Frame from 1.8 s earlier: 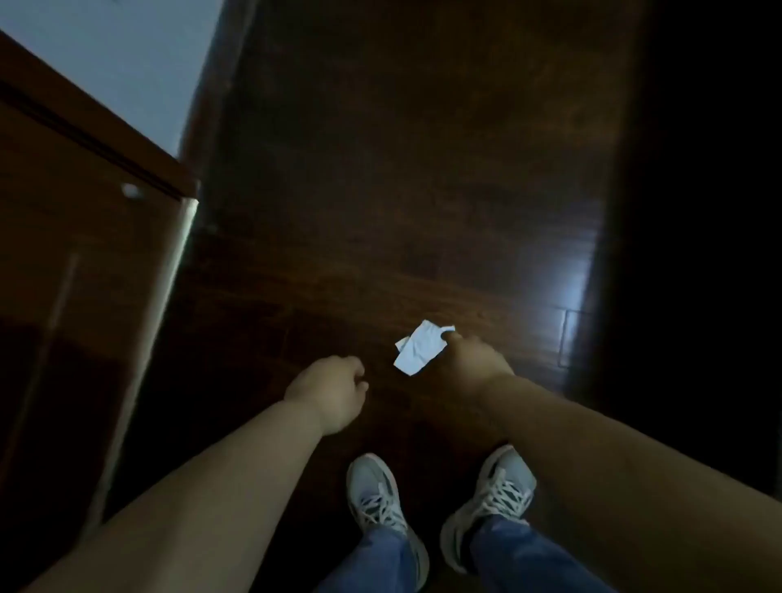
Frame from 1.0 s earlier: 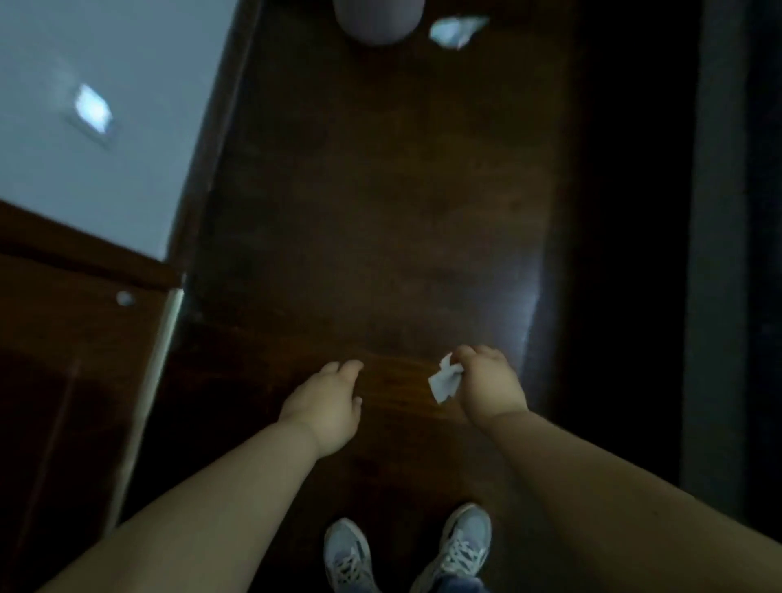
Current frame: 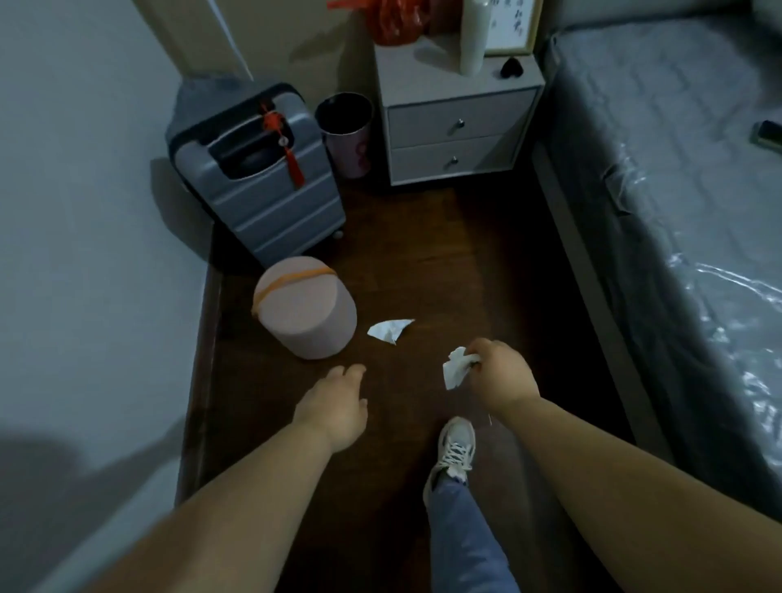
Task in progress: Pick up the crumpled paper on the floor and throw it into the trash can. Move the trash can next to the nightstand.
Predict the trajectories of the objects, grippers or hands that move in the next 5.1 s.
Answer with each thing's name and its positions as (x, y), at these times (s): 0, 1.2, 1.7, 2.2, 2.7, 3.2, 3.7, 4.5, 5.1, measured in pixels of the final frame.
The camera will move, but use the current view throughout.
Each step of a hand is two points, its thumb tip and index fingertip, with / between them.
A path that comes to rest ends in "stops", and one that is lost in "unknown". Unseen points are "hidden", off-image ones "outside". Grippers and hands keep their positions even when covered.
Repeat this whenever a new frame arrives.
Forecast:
crumpled white paper: (458, 367) (423, 248) outside outside (349, 34) hidden hidden hidden hidden
crumpled white paper: (390, 330) (387, 255) outside outside (324, 38) hidden hidden hidden hidden
pink cylindrical stool with orange handle: (305, 307) (305, 307) (305, 307) (305, 307) (305, 307) (305, 307) (305, 307) (305, 307) (322, 314)
left hand: (367, 394)/(365, 358) (374, 246)/(376, 248) outside/(322, 10) outside (312, 35)/(313, 39) (318, 68)/(320, 71) outside (192, 225)/(192, 228) (272, 294)/(270, 275)
right hand: (480, 365)/(467, 355) (430, 243)/(426, 243) outside outside (359, 34)/(352, 37) (356, 61)/(349, 66) outside (263, 188)/(263, 193) (294, 283)/(291, 266)

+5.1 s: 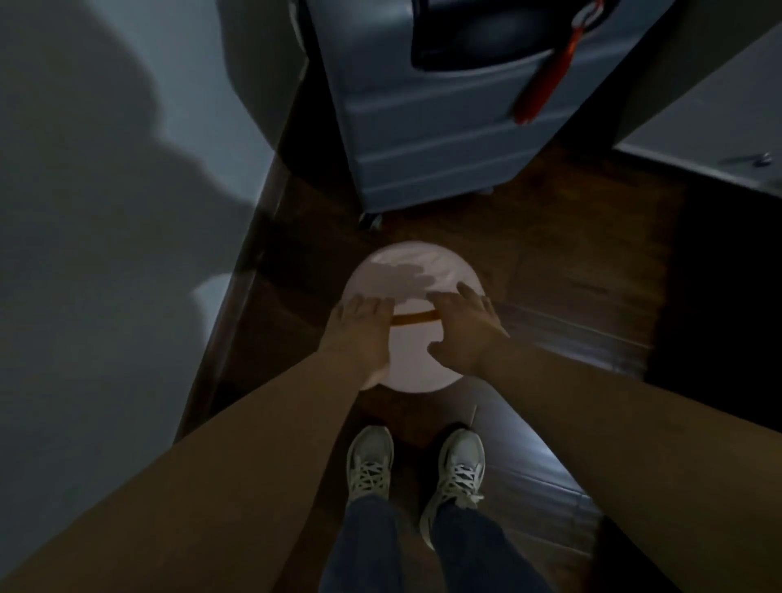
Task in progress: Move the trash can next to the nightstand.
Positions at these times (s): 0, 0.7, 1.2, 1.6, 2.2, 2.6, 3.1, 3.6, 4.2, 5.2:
pink cylindrical stool with orange handle: (414, 317) (567, 486) outside hidden hidden hidden hidden hidden hidden hidden
left hand: (387, 349)/(391, 297) outside unknown
right hand: (433, 341)/(431, 292) outside unknown

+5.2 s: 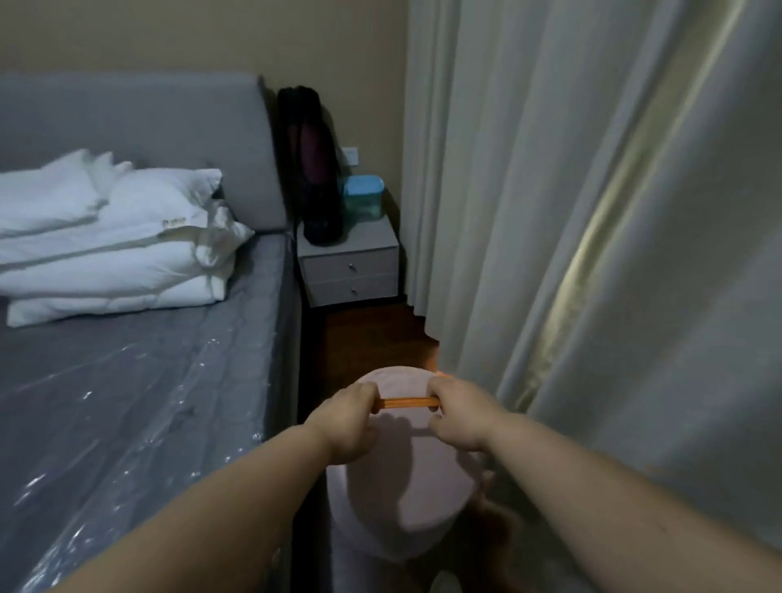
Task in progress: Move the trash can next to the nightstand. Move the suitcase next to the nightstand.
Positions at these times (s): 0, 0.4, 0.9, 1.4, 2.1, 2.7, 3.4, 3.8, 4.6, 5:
pink cylindrical stool with orange handle: (403, 462) (365, 305) (328, 259) (326, 290) (304, 228) hidden hidden hidden hidden hidden
left hand: (381, 417)/(386, 405) (344, 288)/(342, 281) (315, 258)/(316, 256) (314, 292)/(313, 290) (280, 225)/(276, 228) (159, 339)/(139, 354) unknown
right hand: (430, 415)/(428, 410) (373, 278)/(372, 272) (338, 253)/(337, 251) (333, 285)/(331, 285) (302, 218)/(300, 222) (165, 301)/(161, 311) unknown

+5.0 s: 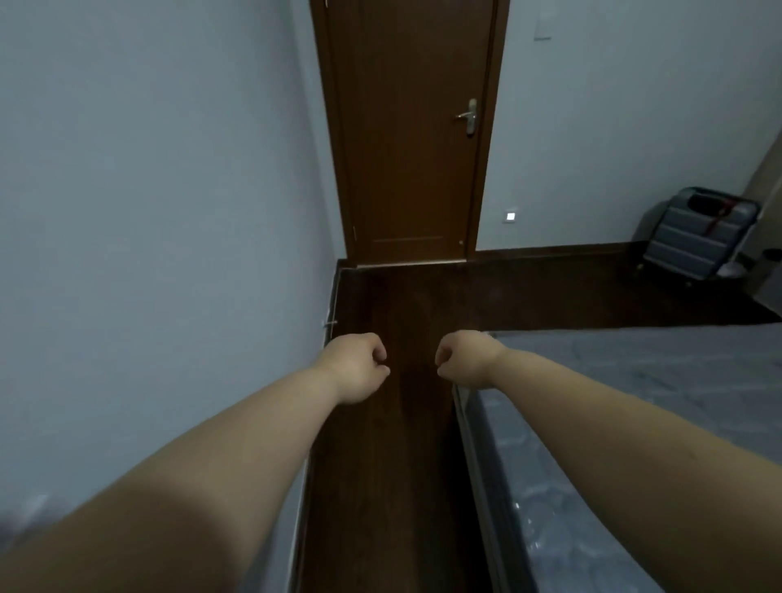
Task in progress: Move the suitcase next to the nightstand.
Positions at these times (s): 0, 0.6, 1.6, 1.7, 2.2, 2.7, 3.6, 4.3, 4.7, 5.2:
gray suitcase with red tassel: (699, 235) (699, 235) (699, 235) (699, 235) (699, 235) (699, 235) (698, 236) (697, 258) (675, 273) (610, 282)
left hand: (388, 364)/(388, 354) (410, 215)/(412, 215) (513, 150)/(513, 151) (529, 149)/(530, 150) (592, 141)/(593, 143) (662, 142)/(665, 144) (713, 186)/(725, 187) (715, 203)/(734, 208) (698, 217)/(715, 224) (636, 224)/(646, 235)
right hand: (442, 365)/(435, 363) (439, 229)/(436, 228) (531, 158)/(531, 158) (548, 157)/(549, 158) (610, 151)/(611, 151) (678, 153)/(679, 156) (720, 188)/(736, 189) (708, 208)/(732, 211) (700, 217)/(710, 226) (633, 226)/(629, 230)

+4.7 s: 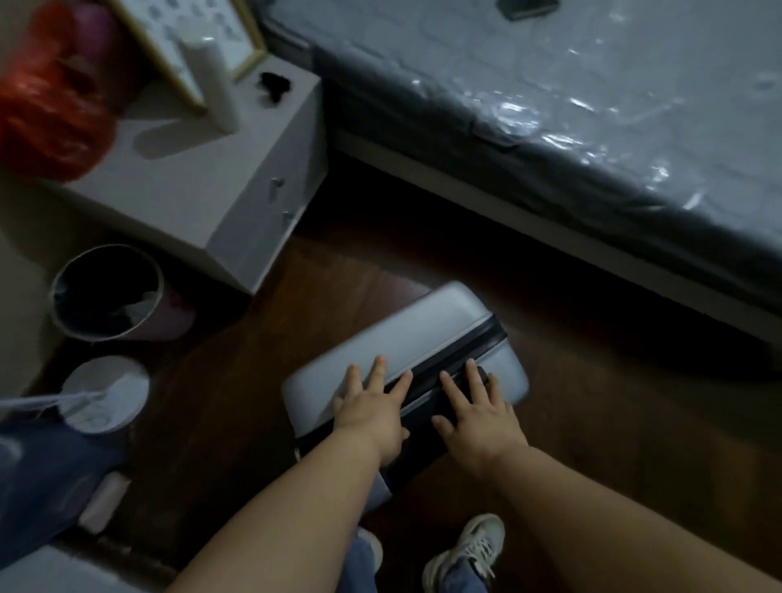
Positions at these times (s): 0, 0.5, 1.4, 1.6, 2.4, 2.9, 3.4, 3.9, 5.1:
gray suitcase with red tassel: (406, 381) (574, 425) outside outside outside outside outside outside outside
left hand: (405, 424)/(409, 363) (673, 481)/(676, 416) outside outside outside outside outside outside outside
right hand: (433, 409)/(443, 362) (698, 475)/(740, 453) outside outside outside outside outside outside outside

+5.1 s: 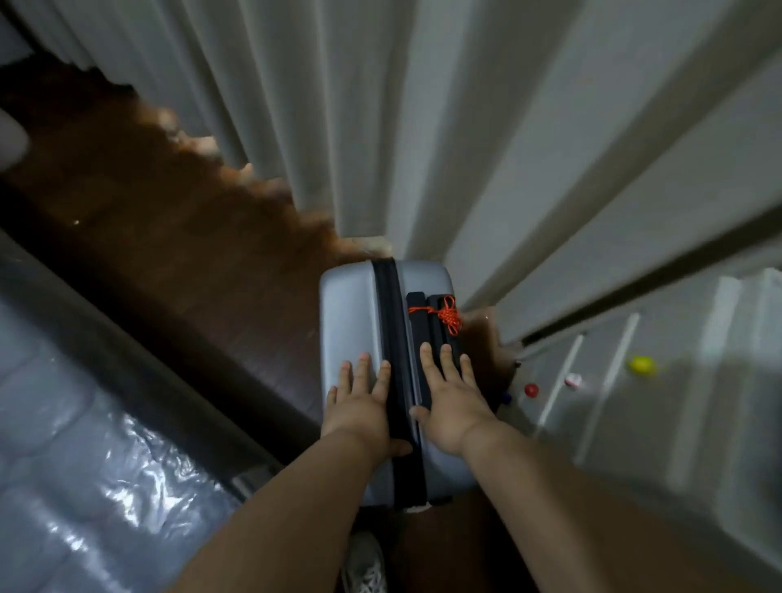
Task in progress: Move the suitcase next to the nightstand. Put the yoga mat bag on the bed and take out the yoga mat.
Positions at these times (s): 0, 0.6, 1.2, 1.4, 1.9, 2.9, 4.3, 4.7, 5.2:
gray suitcase with red tassel: (392, 377) (236, 225) (61, 150) outside outside outside outside hidden hidden
left hand: (406, 439)/(383, 353) (263, 253)/(217, 207) (89, 168)/(34, 136) (25, 147)/outside outside outside outside outside outside
right hand: (411, 401)/(428, 337) (253, 227)/(246, 177) (71, 145)/(56, 100) (6, 124)/outside outside outside outside outside outside

